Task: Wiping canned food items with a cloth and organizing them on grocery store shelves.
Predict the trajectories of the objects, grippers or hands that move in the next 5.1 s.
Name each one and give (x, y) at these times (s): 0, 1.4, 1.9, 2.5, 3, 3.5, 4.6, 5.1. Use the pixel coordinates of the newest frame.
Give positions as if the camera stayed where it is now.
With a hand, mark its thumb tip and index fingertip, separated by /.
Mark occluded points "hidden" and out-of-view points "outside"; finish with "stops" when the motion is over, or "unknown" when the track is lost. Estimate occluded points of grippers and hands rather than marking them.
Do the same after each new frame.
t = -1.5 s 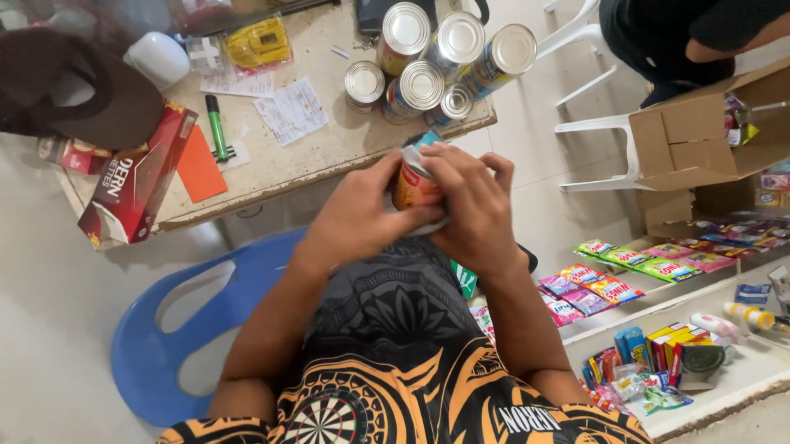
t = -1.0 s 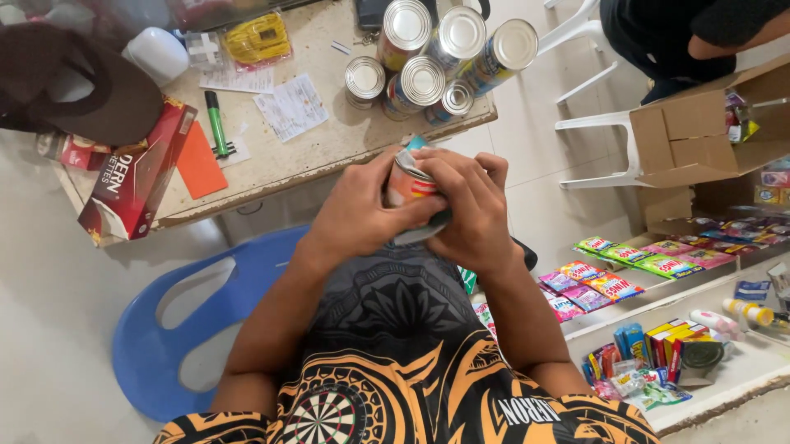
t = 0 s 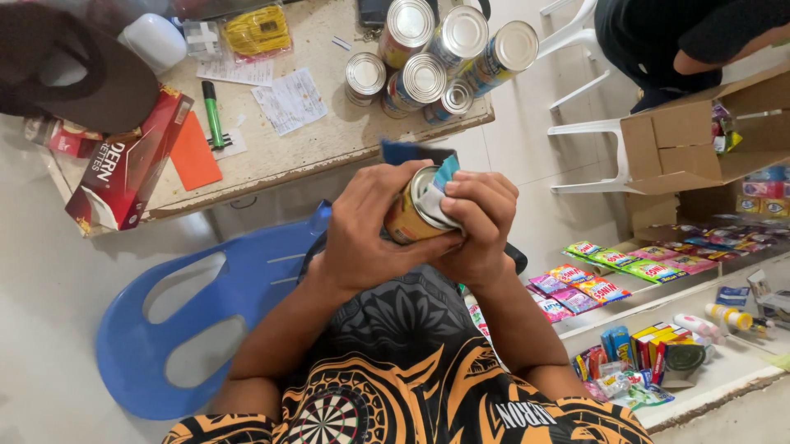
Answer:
small orange Holiday beef loaf can: (417, 210) (428, 226) (431, 215) (436, 200) (421, 188) (412, 180) (480, 154) (497, 176)
teal and grey cloth: (441, 194) (440, 253) (446, 245) (446, 221) (432, 200) (426, 178) (499, 168) (525, 181)
left hand: (464, 235)/(430, 163) (420, 228)/(437, 197) (426, 231)/(438, 175) (441, 260)/(449, 166) (443, 227)/(440, 152) (449, 207)/(436, 143) (464, 141)/(461, 121) (489, 167)/(495, 167)
right hand: (444, 220)/(444, 199) (402, 229)/(437, 192) (410, 219)/(442, 178) (414, 216)/(481, 154) (412, 203)/(433, 157) (398, 199)/(456, 150) (484, 185)/(487, 124) (513, 211)/(506, 143)

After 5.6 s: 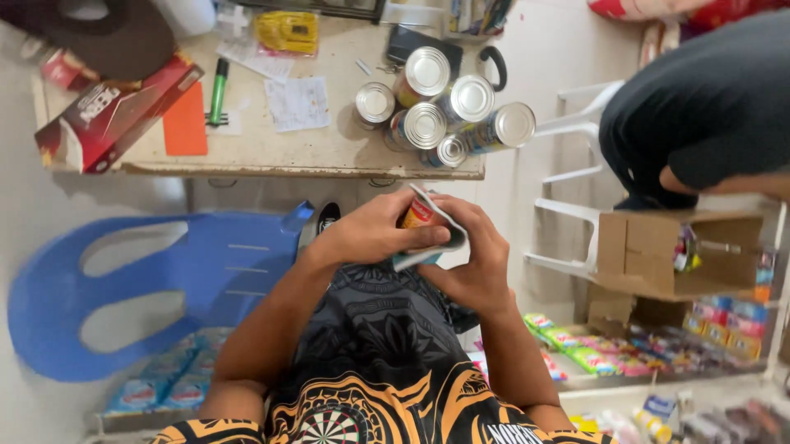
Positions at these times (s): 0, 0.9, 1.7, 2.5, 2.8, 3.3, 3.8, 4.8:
small orange Holiday beef loaf can: (421, 221) (347, 263) (309, 258) (330, 257) (346, 218) (368, 239) (362, 232) (387, 237)
teal and grey cloth: (434, 244) (348, 293) (298, 287) (323, 291) (338, 185) (396, 259) (411, 248) (418, 235)
left hand: (447, 237)/(430, 219) (343, 262)/(367, 245) (307, 250)/(329, 241) (315, 268)/(347, 243) (354, 245)/(350, 217) (353, 246)/(369, 240) (350, 272)/(364, 233) (389, 246)/(388, 201)
right hand: (406, 248)/(438, 205) (319, 271)/(352, 239) (273, 267)/(297, 222) (294, 275)/(329, 222) (326, 219)/(326, 192) (349, 275)/(388, 211) (359, 272)/(421, 201) (443, 246)/(430, 214)

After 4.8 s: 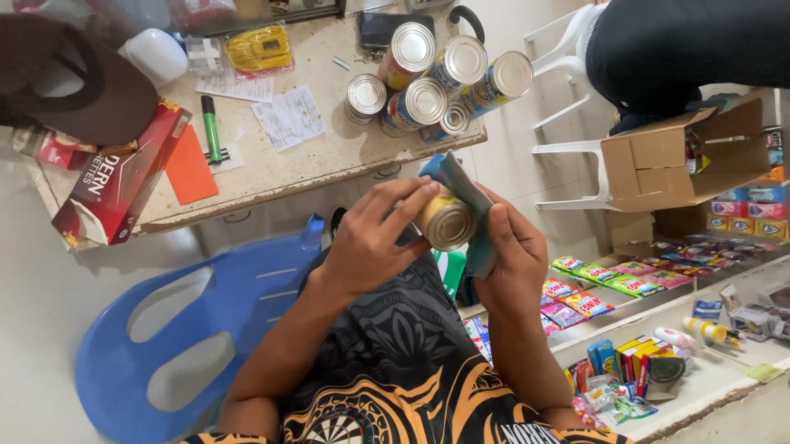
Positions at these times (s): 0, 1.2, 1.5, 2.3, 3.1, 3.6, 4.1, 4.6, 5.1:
small orange Holiday beef loaf can: (442, 217) (435, 187) (456, 216) (421, 252) (425, 251) (427, 250) (419, 245) (405, 227) (417, 238)
teal and grey cloth: (469, 207) (449, 230) (477, 232) (445, 250) (454, 230) (429, 216) (431, 218) (412, 194) (416, 197)
left hand: (443, 226)/(437, 182) (455, 229)/(445, 169) (460, 233)/(471, 196) (434, 284)/(440, 239) (440, 249)/(451, 221) (435, 243)/(435, 212) (434, 236)/(427, 222) (404, 209)/(399, 186) (407, 215)/(405, 185)
right hand: (498, 210)/(473, 184) (436, 248)/(468, 193) (454, 247)/(501, 198) (474, 252)/(436, 199) (498, 245)/(485, 234) (425, 259)/(456, 211) (408, 258)/(447, 197) (436, 246)/(447, 198) (439, 286)/(435, 221)

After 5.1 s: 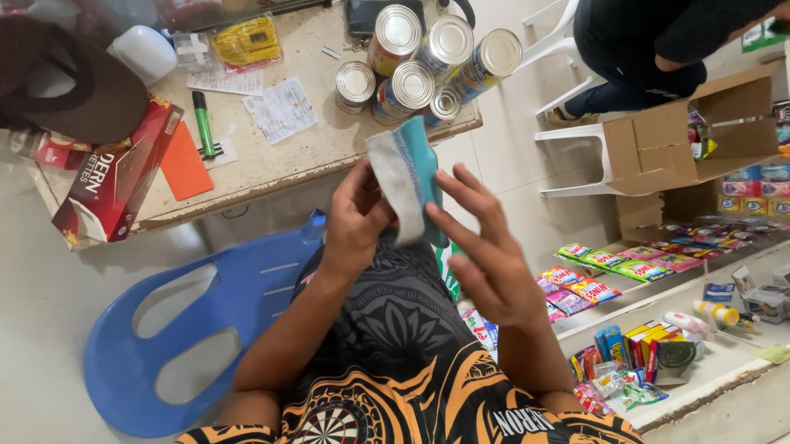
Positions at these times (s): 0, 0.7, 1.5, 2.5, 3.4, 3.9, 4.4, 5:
small orange Holiday beef loaf can: (412, 221) (429, 238) (448, 228) (404, 200) (426, 183) (445, 193) (414, 171) (409, 172)
teal and grey cloth: (407, 176) (449, 216) (475, 214) (423, 192) (459, 149) (467, 157) (453, 200) (449, 200)
left hand: (401, 197)/(400, 168) (426, 233)/(437, 217) (453, 230)/(459, 185) (416, 203)/(401, 177) (440, 218)/(404, 149) (452, 228)/(427, 156) (427, 203)/(388, 134) (410, 193)/(390, 136)
right hand: (434, 266)/(428, 201) (408, 267)/(456, 208) (423, 232)/(480, 205) (389, 224)/(420, 171) (483, 194)/(464, 147) (506, 185)/(457, 131) (484, 208)/(462, 162) (484, 202)/(458, 156)

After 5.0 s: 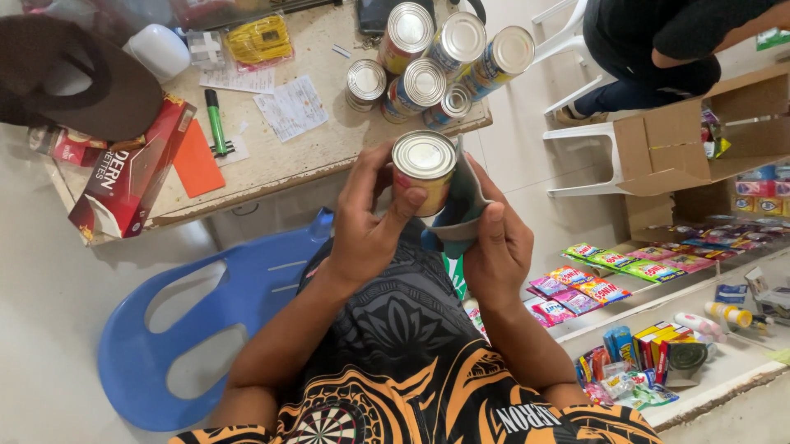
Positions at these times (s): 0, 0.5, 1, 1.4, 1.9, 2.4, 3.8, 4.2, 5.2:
small orange Holiday beef loaf can: (422, 173) (451, 204) (479, 210) (460, 202) (423, 191) (423, 183) (422, 158) (496, 162) (419, 246)
teal and grey cloth: (462, 201) (463, 199) (515, 205) (481, 210) (451, 183) (456, 172) (443, 153) (520, 140) (419, 247)
left hand: (424, 194)/(404, 137) (456, 219)/(448, 164) (501, 226)/(492, 171) (482, 203)/(488, 170) (413, 177)/(437, 157) (426, 185)/(435, 154) (425, 135)/(434, 151) (470, 134)/(486, 175) (447, 239)/(401, 215)
right hand: (498, 203)/(471, 157) (490, 206)/(455, 164) (533, 236)/(554, 154) (493, 219)/(487, 184) (450, 214)/(459, 160) (447, 205)/(467, 159) (416, 182)/(434, 116) (503, 188)/(497, 118) (454, 275)/(412, 234)

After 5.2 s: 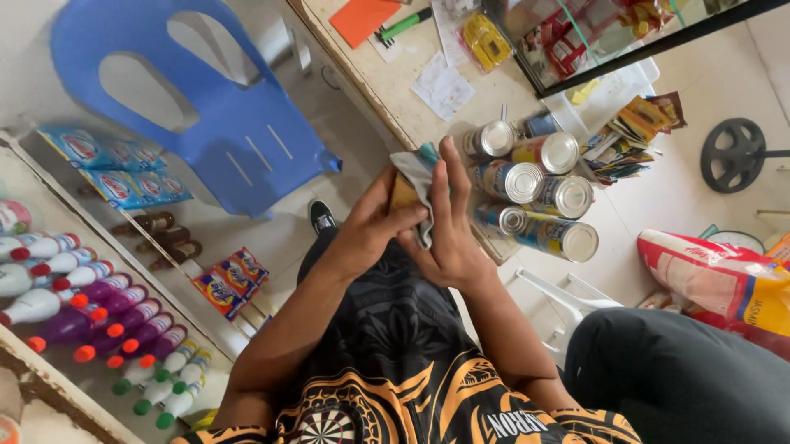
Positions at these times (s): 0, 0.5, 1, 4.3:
small orange Holiday beef loaf can: (405, 196) (315, 162) (190, 95) hidden
teal and grey cloth: (421, 179) (326, 152) (178, 62) (163, 261)
left hand: (425, 216)/(425, 169) (287, 137)/(320, 120) (180, 96)/(163, 71) unknown
right hand: (402, 231)/(437, 161) (323, 211)/(328, 131) (191, 97)/(162, 19) (122, 231)/(146, 243)

